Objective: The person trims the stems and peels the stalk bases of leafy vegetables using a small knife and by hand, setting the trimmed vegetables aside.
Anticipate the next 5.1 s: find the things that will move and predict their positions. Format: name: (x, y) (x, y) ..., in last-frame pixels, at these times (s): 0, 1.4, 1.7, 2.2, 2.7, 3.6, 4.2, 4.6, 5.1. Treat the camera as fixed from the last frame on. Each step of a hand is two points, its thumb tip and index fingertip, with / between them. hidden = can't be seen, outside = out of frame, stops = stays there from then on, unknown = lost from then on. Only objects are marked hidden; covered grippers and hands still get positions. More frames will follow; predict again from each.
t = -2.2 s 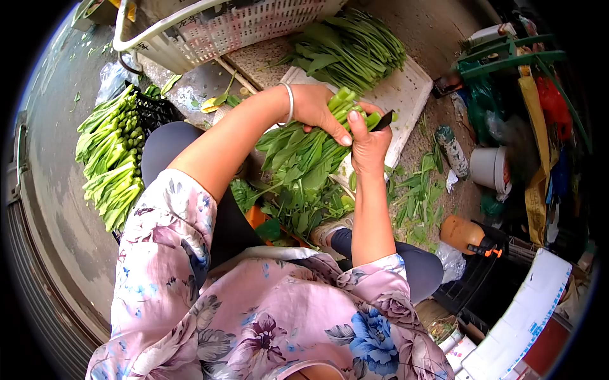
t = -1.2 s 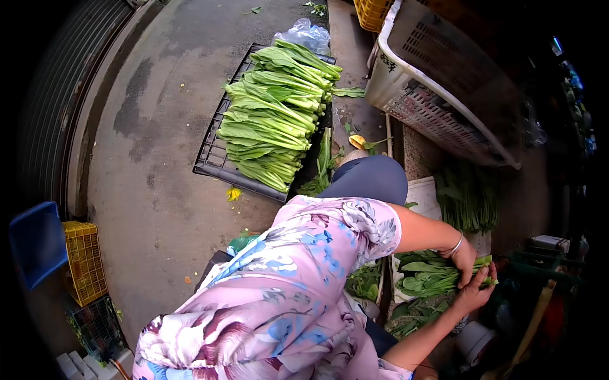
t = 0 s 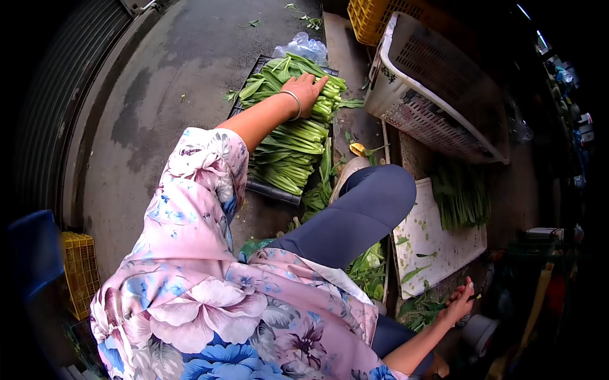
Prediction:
small green-handled knife: (466, 298) (449, 280) (447, 284) (450, 256) (455, 228) (458, 266) (440, 265) (407, 265) (422, 261)
bunch of leafy green stalks: (290, 84) (306, 82) (306, 82) hidden hidden hidden hidden hidden hidden
bunch of leafy green stalks: hidden hidden hidden hidden (452, 203) (456, 236) (449, 233) (437, 215) (443, 218)
left hand: (306, 108)/(325, 76) (299, 31)/(301, 26) (309, 86)/(316, 78) (482, 204)/(483, 197) (441, 231)/(447, 222) (455, 242)/(458, 238) (447, 239)/(449, 231) (459, 228)/(455, 224) (475, 182)/(477, 191)
right hand: (472, 282)/(469, 276) (450, 263)/(449, 259) (449, 268)/(449, 265) (455, 241)/(453, 240) (466, 217)/(464, 219) (476, 261)/(468, 245) (462, 249)/(458, 238) (415, 253)/(408, 246) (406, 258)/(401, 257)

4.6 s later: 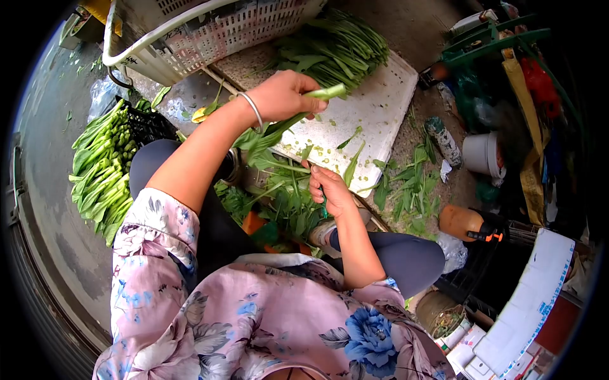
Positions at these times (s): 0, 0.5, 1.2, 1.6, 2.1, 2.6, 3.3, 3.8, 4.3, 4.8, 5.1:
small green-handled knife: (319, 185) (326, 173) (339, 150) (319, 200) (352, 71) (376, 108) (330, 151) (350, 104) (353, 133) (363, 158) (357, 161)
bunch of leafy green stalks: (281, 122) (288, 119) (277, 142) (295, 116) (246, 117) (274, 92) (304, 110) (268, 115) (278, 105) (313, 120) (308, 120)
left hand: (323, 108)/(320, 104) (283, 41)/(305, 45) (317, 126)/(307, 123) (311, 117)/(303, 113) (320, 117)/(316, 106) (324, 101)/(339, 87) (334, 116)/(322, 112) (318, 118)/(312, 106) (315, 121)/(329, 107) (350, 130)/(345, 124) (342, 135)/(339, 128)
right hand: (314, 167)/(304, 164) (318, 172)/(317, 171) (335, 116)/(324, 105) (306, 170)/(298, 168) (342, 71)/(351, 68) (363, 94)/(361, 97) (337, 133)/(325, 133) (354, 82)/(353, 84) (347, 115)/(347, 120) (371, 129)/(357, 115) (364, 132)/(348, 121)

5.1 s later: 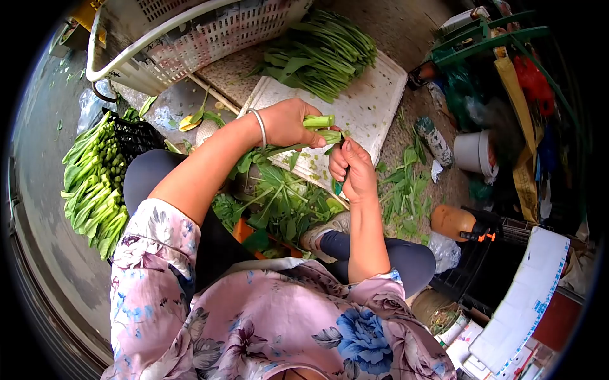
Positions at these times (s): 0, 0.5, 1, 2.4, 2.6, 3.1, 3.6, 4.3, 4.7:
small green-handled knife: (342, 171) (335, 144) (339, 122) (333, 137) (338, 135) (346, 150) (321, 164) (330, 147) (331, 134)
bunch of leafy green stalks: (290, 131) (256, 126) (236, 132) (240, 136) (245, 135) (284, 121) (287, 119) (262, 143) (267, 134)
left hand: (325, 146)/(323, 138) (308, 134)/(305, 115) (288, 147)/(288, 131) (280, 159)/(285, 151) (286, 159)/(292, 149) (305, 131)/(305, 120) (305, 132)/(301, 120) (313, 135)/(306, 128) (297, 133)/(292, 118)
right hand: (348, 141)/(332, 130) (318, 134)/(319, 133) (340, 100)/(338, 102) (324, 120)/(327, 120) (329, 118)/(327, 119) (329, 136)/(328, 135) (332, 131)/(320, 142) (318, 125)/(315, 124) (305, 127)/(314, 129)

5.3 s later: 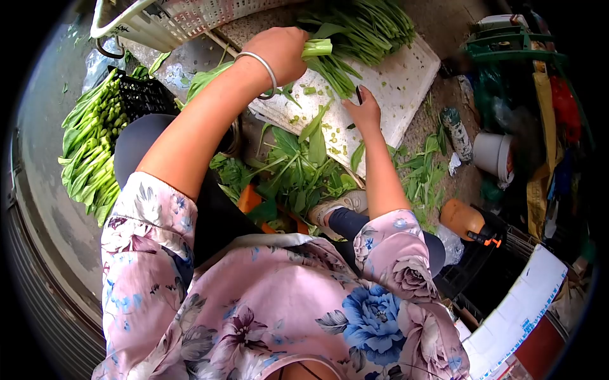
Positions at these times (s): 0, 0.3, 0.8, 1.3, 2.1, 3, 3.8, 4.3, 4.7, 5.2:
small green-handled knife: (359, 97) (356, 88) (358, 101) hidden hidden hidden hidden (416, 116) (427, 120) (438, 126)
bunch of leafy green stalks: (262, 65) (253, 51) (262, 50) (318, 88) (380, 78) (373, 85) (363, 128) (341, 127) (340, 129) (353, 137)
left hand: (298, 63)/(301, 47) (294, 46)/(290, 30) (299, 47)/(291, 25) (343, 86)/(350, 55) (408, 101)/(398, 51) (394, 98)/(389, 53) (397, 134)/(413, 107) (374, 136)/(394, 111) (375, 137)/(389, 116) (395, 131)/(411, 112)
right hand: (340, 101)/(357, 90) (342, 97)/(357, 85) (354, 79)/(356, 79) (371, 99)/(372, 89) (464, 108)/(434, 83) (423, 104)/(423, 87) (431, 119)/(426, 88) (415, 127)/(412, 92) (412, 120)/(405, 97) (426, 110)/(416, 105)

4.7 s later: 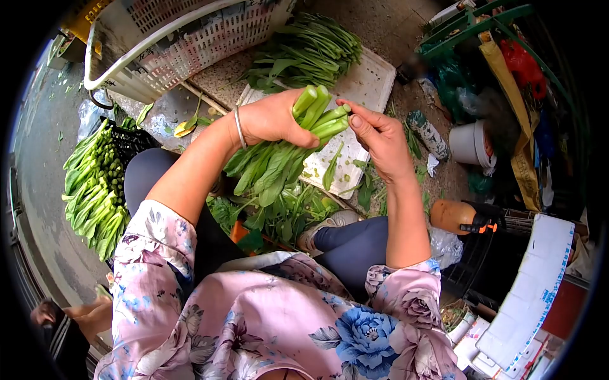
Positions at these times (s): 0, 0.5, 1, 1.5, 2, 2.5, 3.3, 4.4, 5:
small green-handled knife: (358, 118) (372, 120) (413, 125) (366, 105) (354, 141) (380, 111) (367, 123) (380, 129) (379, 144)
bunch of leafy green stalks: (287, 144) (295, 147) (304, 137) (302, 146) (295, 151) (285, 147) (294, 132) (52, 214) (84, 171)
left hand: (317, 144)/(328, 124) (325, 132)/(343, 115) (310, 86)/(330, 80) (338, 113)/(337, 102) (325, 117)/(329, 110) (326, 127)/(326, 114) (334, 143)/(338, 79) (66, 188)/(65, 169) (99, 218)/(83, 171)
right hand: (347, 121)/(339, 105) (354, 108)/(349, 109) (426, 95)/(422, 99) (339, 97)/(344, 93) (349, 101)/(343, 107) (364, 111)/(373, 113) (337, 117)/(346, 97) (348, 120)/(346, 103) (354, 127)/(350, 115)

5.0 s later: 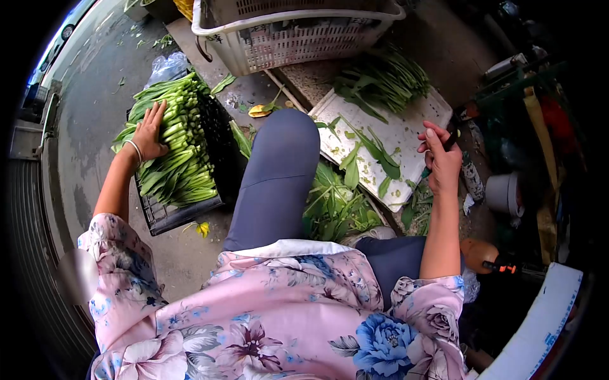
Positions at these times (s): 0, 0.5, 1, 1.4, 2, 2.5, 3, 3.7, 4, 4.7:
small green-handled knife: (443, 148) (449, 161) (394, 128) (389, 124) (405, 149) (397, 147) (394, 147) (404, 84) (407, 105) (400, 131)
small sprig of leafy greens: (362, 103) (362, 103) (362, 103) (363, 104) (384, 120) (382, 112) (378, 114) (331, 90) (334, 94) (354, 91)
left hand: (161, 148)/(165, 100) (324, 102)/(348, 74) (359, 161)/(364, 150) (354, 134)/(359, 130) (394, 125)/(389, 125) (394, 113)/(388, 119) (390, 117)/(383, 122) (381, 103)/(377, 98) (382, 112)/(379, 107) (379, 114)/(386, 110)
right hand: (429, 130)/(426, 124) (439, 147)/(435, 144) (386, 131)/(386, 127) (383, 126)/(385, 125) (415, 125)/(399, 125) (400, 120)/(394, 111) (397, 126)/(390, 118) (399, 82)/(403, 86) (401, 90)/(400, 92) (395, 118)/(392, 119)

